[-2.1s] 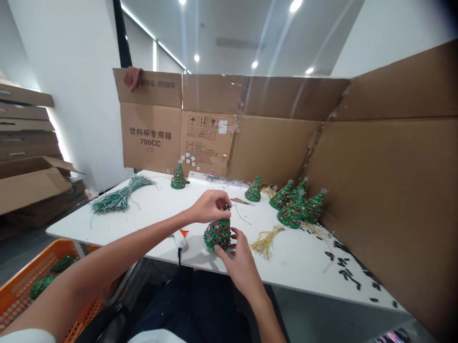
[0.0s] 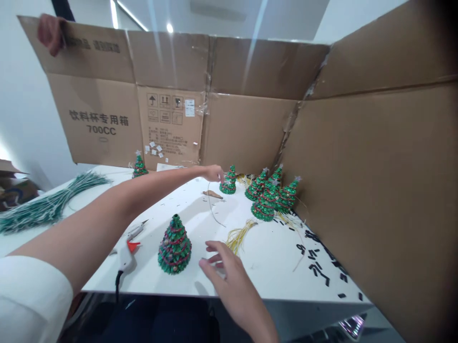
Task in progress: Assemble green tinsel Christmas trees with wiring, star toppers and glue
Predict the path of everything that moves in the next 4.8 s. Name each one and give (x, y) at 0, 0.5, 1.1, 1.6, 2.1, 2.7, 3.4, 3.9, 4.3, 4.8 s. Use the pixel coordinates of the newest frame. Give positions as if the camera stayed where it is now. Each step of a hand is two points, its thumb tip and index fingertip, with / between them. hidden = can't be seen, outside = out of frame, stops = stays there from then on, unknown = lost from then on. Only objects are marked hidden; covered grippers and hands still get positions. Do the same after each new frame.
green tinsel Christmas tree: (175, 246) (175, 246) (175, 246) (175, 246) (175, 246) (176, 246) (181, 246) (183, 271) (192, 271) (193, 274)
clear star topper with wire: (210, 193) (205, 134) (224, 258) (157, 158) (154, 169) (225, 232) (276, 315) (277, 333) outside outside
left hand: (230, 181)/(230, 177) (220, 105)/(229, 108) unknown
right hand: (205, 258)/(204, 247) (251, 270)/(249, 243) (167, 281)/(164, 275) (146, 291)/(143, 281) (149, 287)/(150, 278) (187, 305)/(185, 300) (208, 300)/(210, 286) (195, 327)/(196, 306) (182, 342)/(179, 319) outside

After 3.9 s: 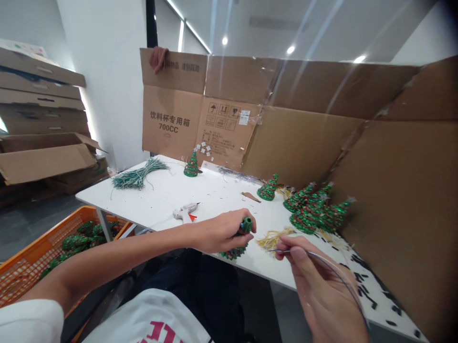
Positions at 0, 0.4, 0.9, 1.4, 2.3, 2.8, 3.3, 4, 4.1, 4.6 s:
green tinsel Christmas tree: (237, 243) (245, 244) (244, 248) stops
clear star topper with wire: (339, 272) (339, 281) (336, 292) (333, 286) (327, 285) (329, 304) (320, 307) (314, 307) (313, 307) (317, 311)
left hand: (253, 240)/(254, 232) (256, 252)/(259, 250) (254, 256)/(258, 252) (254, 255)/(257, 252) (253, 258)/(258, 251) (251, 255)/(253, 252) stops
right hand: (290, 246)/(286, 241) (286, 248)/(281, 239) (274, 253)/(270, 242) (274, 248)/(272, 240) (272, 246)/(271, 238) (273, 257)/(265, 252) (270, 257)/(260, 239) (270, 256)/(261, 239) (270, 257)/(260, 239) (268, 263)/(257, 248)

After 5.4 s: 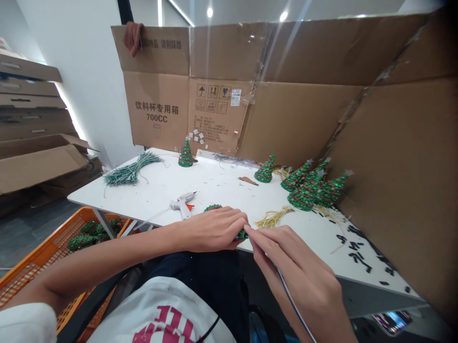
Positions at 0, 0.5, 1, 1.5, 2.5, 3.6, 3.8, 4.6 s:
green tinsel Christmas tree: (240, 233) (238, 234) (240, 237) (240, 238) (226, 228) (224, 226) (226, 232) (232, 236)
clear star topper with wire: (292, 299) (293, 303) (293, 297) (292, 299) (314, 289) (307, 281) (311, 285) (286, 298)
left hand: (241, 241)/(242, 237) (241, 239)/(242, 236) (240, 242)/(242, 239) (241, 244)/(241, 240) (249, 239)/(249, 224) (243, 232)/(241, 228) (240, 235)/(239, 234) (245, 239)/(240, 237)
right hand: (260, 247)/(243, 234) (259, 247)/(238, 229) (254, 242)/(238, 231) (258, 245)/(242, 232) (262, 232)/(257, 224) (252, 228)/(261, 222) (256, 232)/(266, 228) (258, 245)/(251, 251)

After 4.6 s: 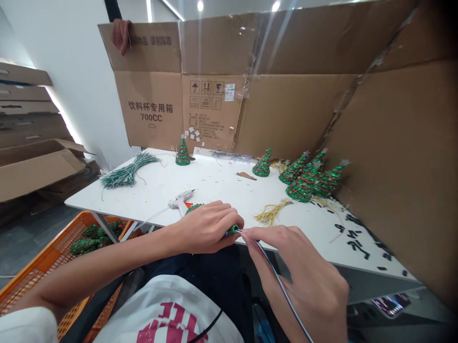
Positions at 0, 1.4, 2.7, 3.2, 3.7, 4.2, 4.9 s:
green tinsel Christmas tree: (229, 231) (190, 213) (227, 229) stops
clear star topper with wire: (283, 289) (280, 284) (290, 272) (294, 259) (293, 254) (289, 258) (285, 256)
right hand: (254, 238)/(247, 244) (239, 236)/(232, 237) (241, 224)/(231, 216) (245, 223)/(240, 220) (243, 220)/(247, 218) (239, 224)/(237, 223) (233, 222)/(239, 221)

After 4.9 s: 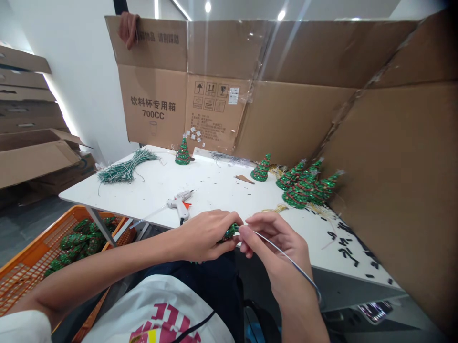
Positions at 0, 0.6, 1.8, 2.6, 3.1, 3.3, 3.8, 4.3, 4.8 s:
clear star topper with wire: (292, 261) (297, 254) (299, 245) (294, 244) (298, 255) (300, 260) (301, 251) stops
right hand: (240, 226)/(245, 225) (255, 226)/(252, 227) (247, 223)/(242, 224) (248, 226)/(251, 224) (243, 229)/(244, 225) (242, 224)/(238, 228) (252, 223)/(248, 225) (254, 221)/(252, 225) (255, 219)/(250, 222)

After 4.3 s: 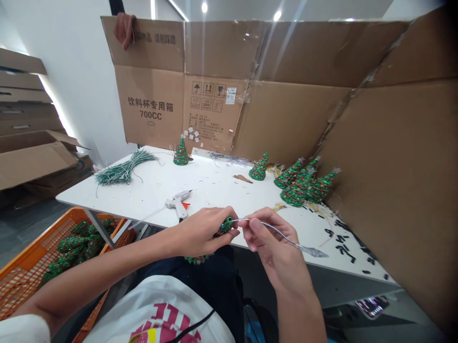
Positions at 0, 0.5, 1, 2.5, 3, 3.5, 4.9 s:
green tinsel Christmas tree: (224, 227) (223, 229) (210, 245) (213, 241) (195, 218) (146, 199) (94, 180)
clear star topper with wire: (295, 245) (294, 247) (286, 240) (264, 221) (215, 217) (158, 194) (116, 163)
white hot glue gun: (179, 202) (179, 202) (179, 202) (179, 202) (179, 202) hidden (201, 195)
left hand: (239, 235)/(235, 230) (237, 236)/(233, 231) (240, 229)/(239, 225) (244, 225)/(240, 221) (204, 220)/(201, 218) (156, 195)/(154, 200) (113, 170)/(99, 179)
right hand: (250, 218)/(249, 223) (251, 217)/(247, 220) (249, 214)/(248, 217) (248, 221)/(250, 219) (199, 216)/(200, 217) (149, 195)/(156, 195) (188, 194)/(191, 199)

